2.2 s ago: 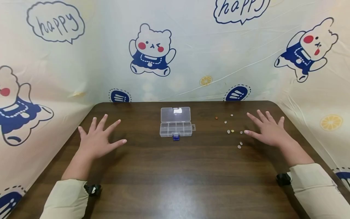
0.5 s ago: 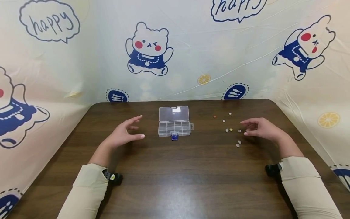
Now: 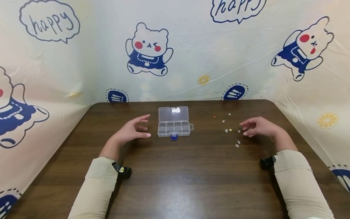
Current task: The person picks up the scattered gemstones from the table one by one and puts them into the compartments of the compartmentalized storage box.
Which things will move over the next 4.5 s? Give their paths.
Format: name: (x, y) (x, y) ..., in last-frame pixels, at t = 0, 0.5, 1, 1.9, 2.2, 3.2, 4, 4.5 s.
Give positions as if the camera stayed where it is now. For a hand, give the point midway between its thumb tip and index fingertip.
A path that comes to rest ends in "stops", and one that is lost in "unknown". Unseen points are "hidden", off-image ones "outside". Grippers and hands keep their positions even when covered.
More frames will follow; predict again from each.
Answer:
small pale gemstone: (239, 131) (239, 131) (239, 131) (238, 129) (232, 125) (204, 125) (191, 124) (182, 123)
left hand: (145, 125) (152, 127) (154, 126) stops
right hand: (238, 130) (236, 131) (234, 132) (233, 129) (228, 125) (199, 126) (186, 125) (177, 124)

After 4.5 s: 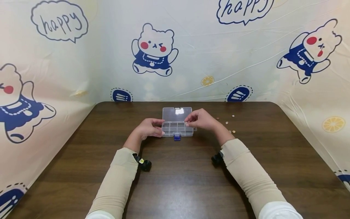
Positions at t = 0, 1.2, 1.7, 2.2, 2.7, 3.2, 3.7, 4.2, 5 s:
small pale gemstone: (186, 123) (169, 123) (168, 128) stops
right hand: (181, 125) (163, 123) (164, 122) (170, 120) (175, 120) (180, 122) (186, 124) (196, 125) (209, 127)

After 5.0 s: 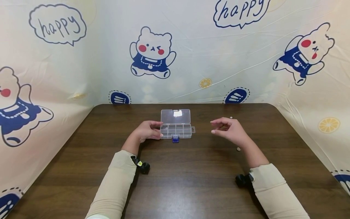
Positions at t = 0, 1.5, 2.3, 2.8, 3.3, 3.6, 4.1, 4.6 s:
small pale gemstone: (240, 145) (240, 145) (240, 145) (240, 145) (241, 145) (240, 145) (238, 140) (230, 135)
right hand: (207, 128) (233, 135) (237, 145) (236, 147) (236, 147) (235, 146) (233, 142) (224, 137)

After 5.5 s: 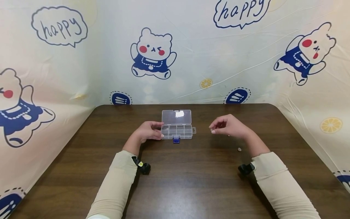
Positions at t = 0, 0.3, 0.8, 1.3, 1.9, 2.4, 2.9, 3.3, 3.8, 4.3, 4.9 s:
small pale gemstone: (212, 130) (206, 128) (198, 126) (191, 122) (183, 119) (177, 119) (174, 122) hidden hidden hidden hidden
right hand: (207, 131) (201, 129) (192, 127) (186, 123) (178, 120) (171, 120) (169, 122) (169, 122) (173, 119) (178, 121) (184, 125)

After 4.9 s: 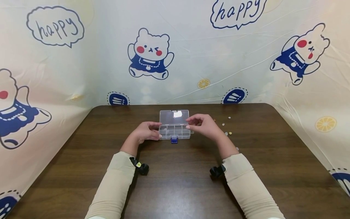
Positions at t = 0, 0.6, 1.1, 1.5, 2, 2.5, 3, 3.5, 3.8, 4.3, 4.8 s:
right hand: (181, 125) (189, 126) (195, 126) (201, 128) (207, 131) (213, 133) (219, 137) (225, 140) (228, 144) (231, 150) (232, 150)

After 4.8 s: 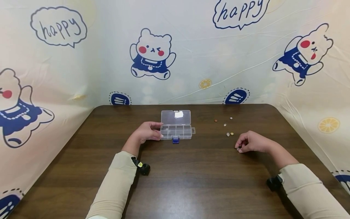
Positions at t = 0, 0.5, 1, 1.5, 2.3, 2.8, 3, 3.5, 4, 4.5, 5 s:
small pale gemstone: (238, 149) (238, 149) (234, 146) (225, 143) (216, 133) (211, 131) (209, 130) (202, 127) (197, 124) (191, 121) (188, 118)
right hand: (233, 151) (233, 150) (229, 148) (220, 144) (211, 135) (206, 132) (203, 130) (196, 128) (191, 124) (186, 121) (182, 119)

